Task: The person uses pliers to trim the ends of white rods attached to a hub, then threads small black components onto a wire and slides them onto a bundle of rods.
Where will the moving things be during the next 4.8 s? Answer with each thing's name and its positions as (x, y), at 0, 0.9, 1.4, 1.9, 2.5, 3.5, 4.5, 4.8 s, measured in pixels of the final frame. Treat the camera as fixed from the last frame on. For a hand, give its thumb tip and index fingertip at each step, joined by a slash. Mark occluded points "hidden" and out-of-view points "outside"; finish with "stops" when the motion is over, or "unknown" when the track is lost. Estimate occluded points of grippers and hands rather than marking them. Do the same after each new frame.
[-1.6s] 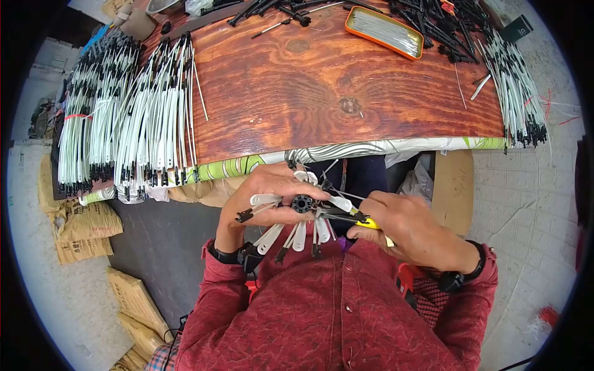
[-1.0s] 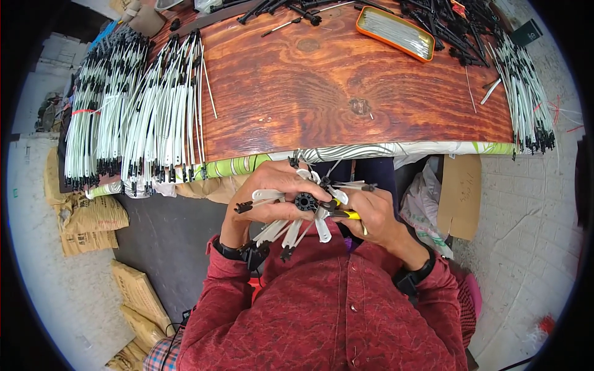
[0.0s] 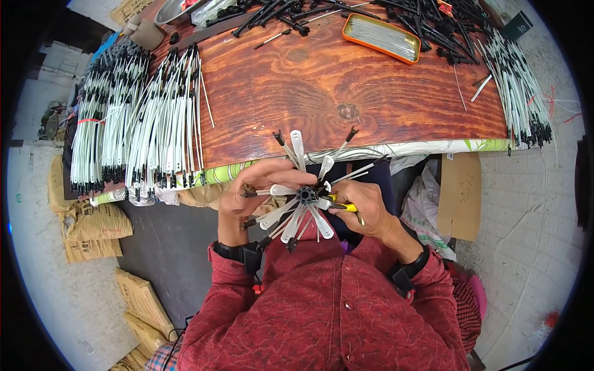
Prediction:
white umbrella rib assembly with black hub: (305, 195) (308, 193) (308, 196) (309, 197) (316, 204) (327, 201) (319, 195) (323, 198)
yellow-handled pliers: (342, 205) (343, 202) (344, 204) (349, 204) (361, 211) (370, 226) (368, 215) (368, 222)
left hand: (267, 202)/(296, 176) (287, 211)/(319, 183) (307, 215)/(323, 190) (314, 220)/(320, 195) (325, 216)/(334, 199) (332, 216)/(342, 193) stops
right hand: (328, 211)/(342, 201) (329, 210)/(343, 199) (332, 210)/(345, 199) (343, 214)/(354, 201) (361, 217)/(374, 208) (383, 243)/(373, 234) (382, 235)/(387, 209) (386, 228)/(378, 232)

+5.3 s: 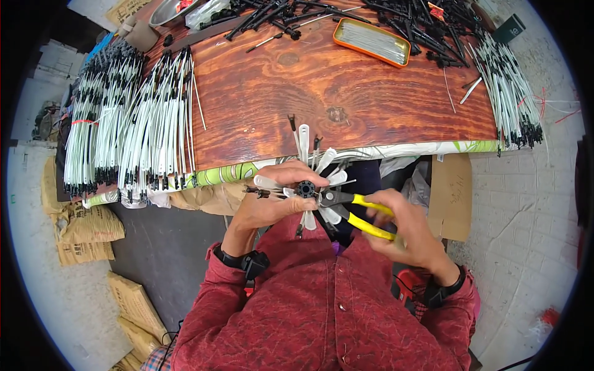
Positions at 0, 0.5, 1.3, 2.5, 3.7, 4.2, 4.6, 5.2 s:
white umbrella rib assembly with black hub: (305, 189) (309, 194) (310, 191) (311, 191) (314, 186) (211, 171) (117, 118) (119, 125)
yellow-handled pliers: (353, 209) (356, 210) (359, 203) (361, 203) (361, 198) (421, 112) (403, 100) (400, 100)
left hand: (318, 211)/(322, 186) (321, 213)/(324, 191) (320, 210)/(325, 187) (322, 208)/(326, 188) (319, 198)/(324, 178) (175, 210)/(175, 169) (112, 160)/(105, 143) (123, 189)/(92, 194)
right hand: (367, 234)/(371, 200) (376, 223)/(359, 207) (375, 215)/(365, 201) (356, 218)/(372, 192) (363, 208)/(376, 190) (411, 121)/(429, 104) (402, 112)/(414, 88) (399, 109)/(412, 88)

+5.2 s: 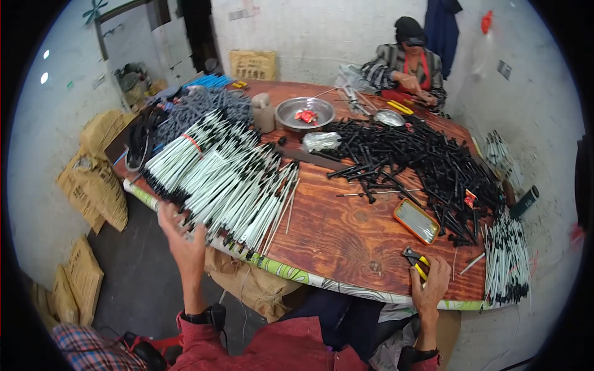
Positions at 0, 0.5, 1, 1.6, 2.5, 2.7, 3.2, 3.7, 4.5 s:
bundle of white rods with black joints: hidden hidden hidden (492, 252) (484, 258) (471, 260) (472, 251) (430, 222) (419, 222)
left hand: (199, 225)/(169, 203) (338, 232)/(348, 224) (417, 257)/(421, 257) (420, 258)/(425, 257) (421, 250)/(426, 245) (428, 243)/(431, 235) (424, 250)/(429, 242) (422, 212)/(427, 206) (409, 197)/(416, 191)
right hand: (416, 269)/(430, 256) (410, 266)/(426, 257) (431, 275)/(445, 268) (483, 278)/(488, 278) (483, 285)/(484, 286) (475, 278)/(478, 277) (489, 263)/(486, 262) (454, 252)/(453, 251) (432, 262)/(431, 263)

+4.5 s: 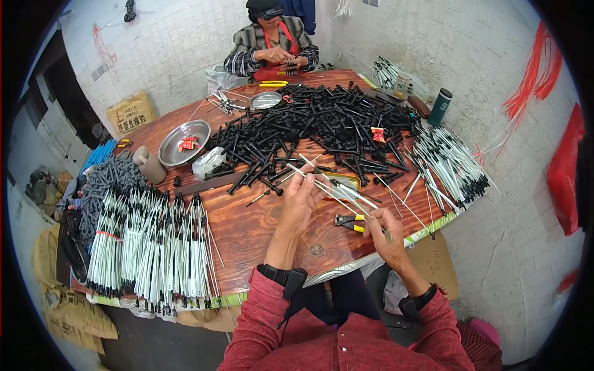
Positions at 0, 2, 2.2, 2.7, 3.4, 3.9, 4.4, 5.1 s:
bundle of white rods with black joints: (334, 192) (350, 211) (338, 212) (336, 212) (334, 240) (336, 234) (336, 233) (335, 227)
left hand: (310, 175)/(316, 164) (318, 183)/(326, 181) (318, 184)/(323, 180) (323, 187)/(326, 176) (323, 201)/(329, 196) (331, 202)/(338, 194) (333, 202)/(339, 194) (329, 193)/(334, 186)
right hand: (368, 220)/(368, 221) (388, 240)/(389, 238) (371, 254)/(374, 249) (369, 251)/(368, 253) (375, 248)/(385, 234) (398, 221)/(400, 210) (440, 194)/(443, 195) (397, 234)/(397, 236)

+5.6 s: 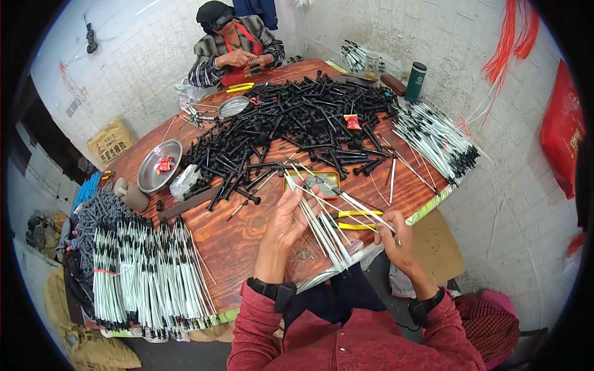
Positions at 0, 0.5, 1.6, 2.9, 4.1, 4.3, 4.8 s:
right hand: (381, 225)/(383, 226) (363, 235)/(360, 238) (426, 182)/(429, 179) (378, 231)/(378, 225) (363, 239)/(366, 235) (363, 234)/(369, 234) (359, 238)/(366, 238)

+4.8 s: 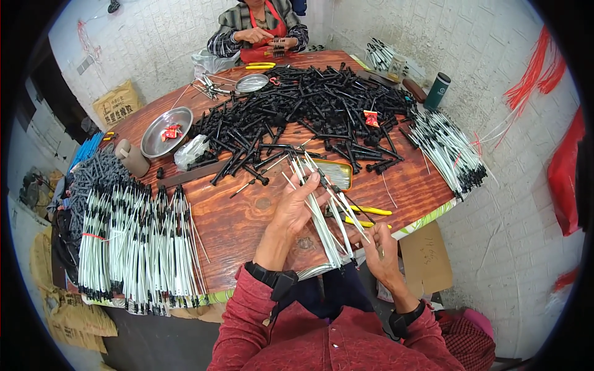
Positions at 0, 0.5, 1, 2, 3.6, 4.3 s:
small bunch of white rods with black joints: hidden hidden hidden hidden (428, 159) (402, 171)
left hand: (315, 175)/(315, 171) (319, 176)/(320, 172) (322, 181)/(322, 174) (326, 185)/(334, 177) (299, 176)/(309, 174) (301, 177)/(311, 177)
right hand: (363, 235)/(370, 236) (366, 234)/(366, 240) (366, 233)/(363, 240) (380, 225)/(386, 206) (450, 192)/(446, 199) (427, 213)/(422, 219)

